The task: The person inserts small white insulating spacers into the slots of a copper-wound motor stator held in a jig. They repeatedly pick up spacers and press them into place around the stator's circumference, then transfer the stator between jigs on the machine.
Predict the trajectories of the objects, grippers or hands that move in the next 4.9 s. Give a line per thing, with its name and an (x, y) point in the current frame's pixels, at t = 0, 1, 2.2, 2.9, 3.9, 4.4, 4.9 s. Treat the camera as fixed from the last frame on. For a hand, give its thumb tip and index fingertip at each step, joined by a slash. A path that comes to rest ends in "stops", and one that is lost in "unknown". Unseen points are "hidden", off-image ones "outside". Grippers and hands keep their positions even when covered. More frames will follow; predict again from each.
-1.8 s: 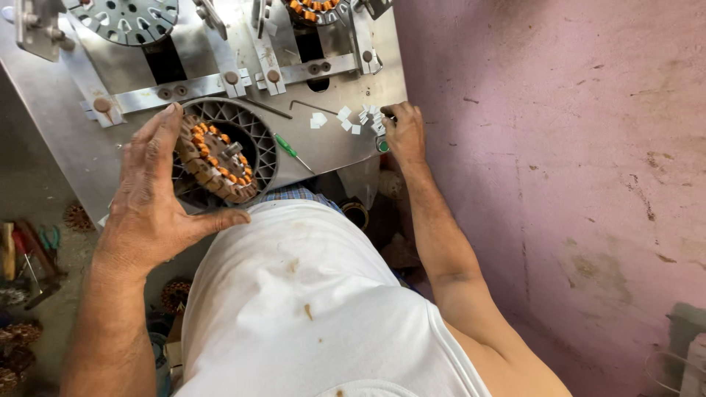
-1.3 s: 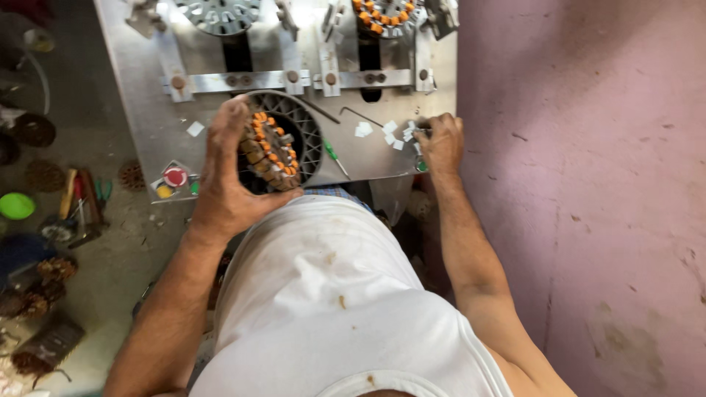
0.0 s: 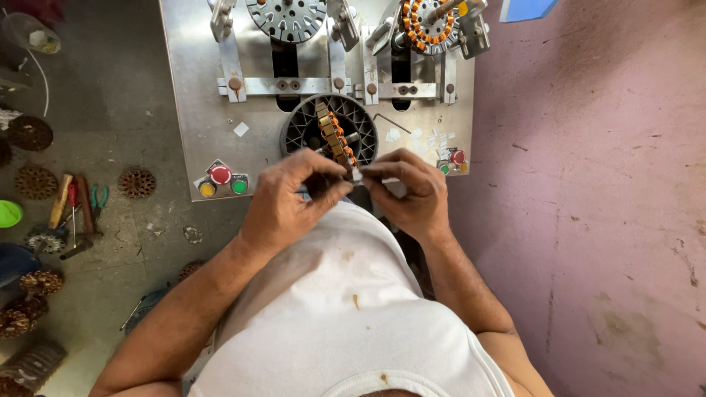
small white insulating spacer: (356, 173) (351, 155) (347, 152) (349, 156) hidden hidden hidden
left hand: (345, 191)/(335, 177) (338, 165)/(335, 121) (332, 160)/(331, 121) (334, 161)/(332, 124) (330, 163)/(328, 158) (317, 157)/(319, 149) (348, 193)/(313, 88)
right hand: (364, 182)/(366, 174) (357, 164)/(357, 156) (356, 162)/(361, 155) (357, 166)/(360, 159) (350, 158)/(352, 149) (341, 147)/(338, 113) (430, 167)/(434, 158)

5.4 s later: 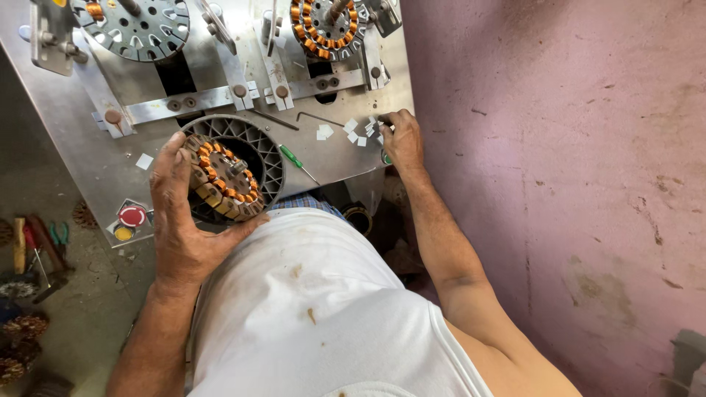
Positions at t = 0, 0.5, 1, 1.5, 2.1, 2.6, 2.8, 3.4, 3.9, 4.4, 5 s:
copper-wound motor stator with shaft: (224, 176) (229, 170) (226, 166) (226, 166) (226, 166) (240, 184) (249, 180) (251, 179) (249, 178) (253, 180) (255, 172)
small white insulating spacer: hidden hidden (335, 152) (303, 211) (270, 247) (250, 206) (255, 201) (253, 202) (248, 201) hidden hidden
left hand: (271, 223)/(186, 156) (240, 220)/(170, 136) (289, 202)/(274, 180) (300, 226)/(301, 215) (267, 261)/(252, 256) (235, 225)/(189, 164) (241, 221)/(204, 162) (236, 215)/(213, 164) (232, 214)/(214, 169) (233, 215)/(215, 170) (230, 210)/(223, 201)
right hand: (380, 128)/(381, 118) (380, 123)/(383, 111) (340, 149)/(347, 147) (305, 213)/(308, 202) (284, 250)/(282, 244) (259, 209)/(256, 200) (265, 204)/(264, 198) (266, 204)/(261, 205) (256, 212)/(254, 199) (258, 202)/(258, 197) (249, 199)/(250, 193)

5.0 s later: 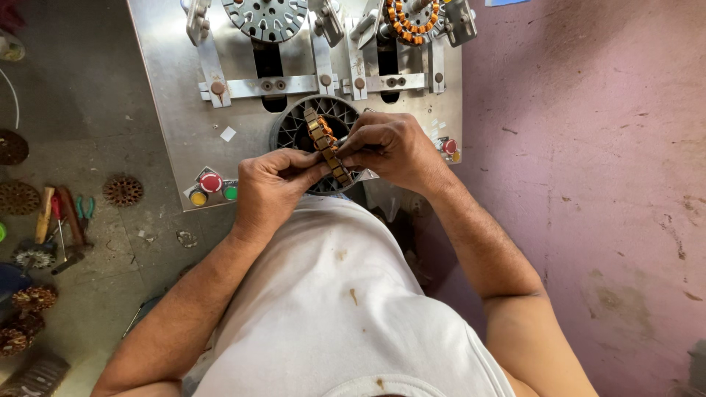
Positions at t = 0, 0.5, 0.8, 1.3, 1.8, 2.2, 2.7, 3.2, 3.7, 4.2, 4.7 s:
copper-wound motor stator with shaft: (328, 146) (319, 147) (321, 145) (301, 152) (305, 154) (309, 153) (313, 145) (313, 145) (313, 145) (321, 145) (319, 143)
small white insulating spacer: hidden hidden hidden hidden hidden hidden (439, 99) (353, 212) (339, 217) (341, 164) (337, 156)
left hand: (325, 166)/(320, 157) (317, 165)/(312, 158) (299, 149)/(295, 138) (353, 190)/(306, 98) (353, 187)/(323, 108) (356, 199)/(317, 110) (358, 164)/(346, 146) (353, 221)/(347, 215) (337, 229)/(327, 225) (330, 177)/(321, 121) (329, 174)/(323, 126)
right hand: (342, 158)/(345, 153) (330, 156)/(332, 124) (413, 139)/(415, 130) (430, 128)/(433, 121) (421, 126)/(428, 120) (422, 125)/(426, 118) (440, 106)/(444, 95) (359, 215)/(358, 203) (348, 220)/(343, 208) (347, 170)/(348, 157) (343, 163)/(346, 158)

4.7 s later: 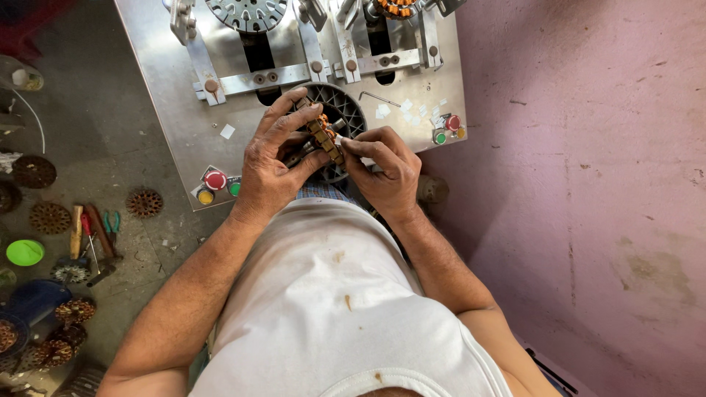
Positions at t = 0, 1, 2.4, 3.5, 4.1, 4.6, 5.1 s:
copper-wound motor stator with shaft: (323, 133) (325, 137) (319, 140) (318, 141) (316, 139) (325, 128) (331, 119)
left hand: (332, 158)/(321, 109) (324, 155)/(321, 111) (314, 160)/(294, 140) (292, 147)/(287, 139) (350, 184)/(292, 98) (353, 187)/(301, 98) (344, 155)/(326, 127)
right hand: (346, 147)/(348, 140) (346, 155)/(348, 149) (339, 148)/(335, 137) (395, 124)/(395, 109) (421, 117)/(427, 110) (415, 125)/(423, 108) (435, 99)/(435, 86)

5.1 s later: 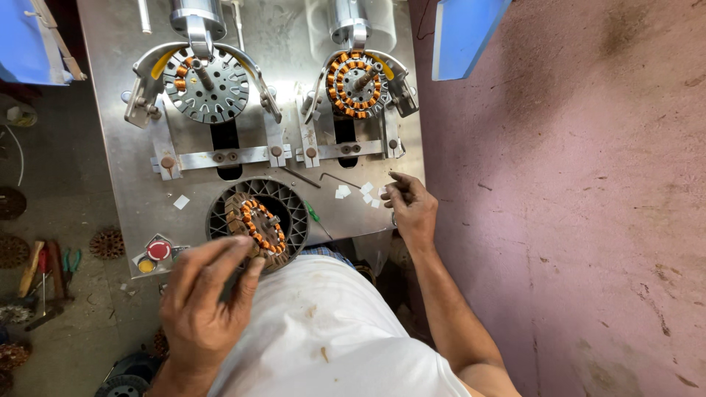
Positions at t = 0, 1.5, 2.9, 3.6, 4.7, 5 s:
copper-wound motor stator with shaft: (257, 228) (246, 251) (248, 251) (252, 246) (259, 240) (233, 249)
small white insulating spacer: (390, 184) (267, 259) (265, 262) (264, 261) hidden hidden
left hand: (267, 264)/(248, 238) (252, 281)/(225, 223) (245, 274)/(233, 228) (242, 269)/(230, 256) (225, 256)/(223, 246) (252, 311)/(205, 213)
right hand: (391, 187)/(392, 175) (275, 266)/(273, 259) (272, 270)/(273, 261) (269, 262)/(269, 253) (337, 232)/(342, 213) (384, 212)/(387, 202)

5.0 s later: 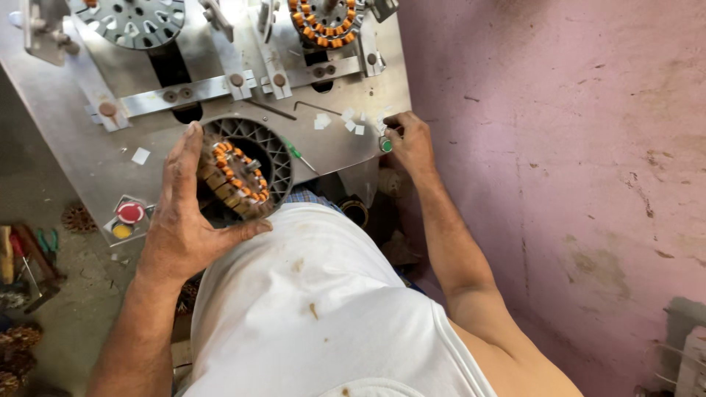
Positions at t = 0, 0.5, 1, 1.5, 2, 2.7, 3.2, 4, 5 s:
copper-wound motor stator with shaft: (235, 176) (248, 159) (246, 159) (246, 159) (246, 159) (246, 178) stops
small white insulating spacer: hidden hidden (368, 103) (354, 163) (314, 214) (260, 190) (257, 188) hidden hidden
left hand: (268, 236)/(195, 133) (292, 199)/(217, 122) (265, 167)/(221, 143) (361, 183)/(348, 161) (311, 220)/(302, 218) (248, 211)/(201, 155) (249, 211)/(213, 161) (236, 209)/(211, 163) (237, 207)/(199, 162)
right hand: (385, 131)/(387, 120) (369, 129)/(371, 117) (369, 107)/(369, 101) (359, 173)/(356, 158) (322, 211)/(321, 204) (267, 196)/(264, 189) (267, 192)/(266, 192) (266, 197)/(265, 189) (260, 194)/(253, 184)

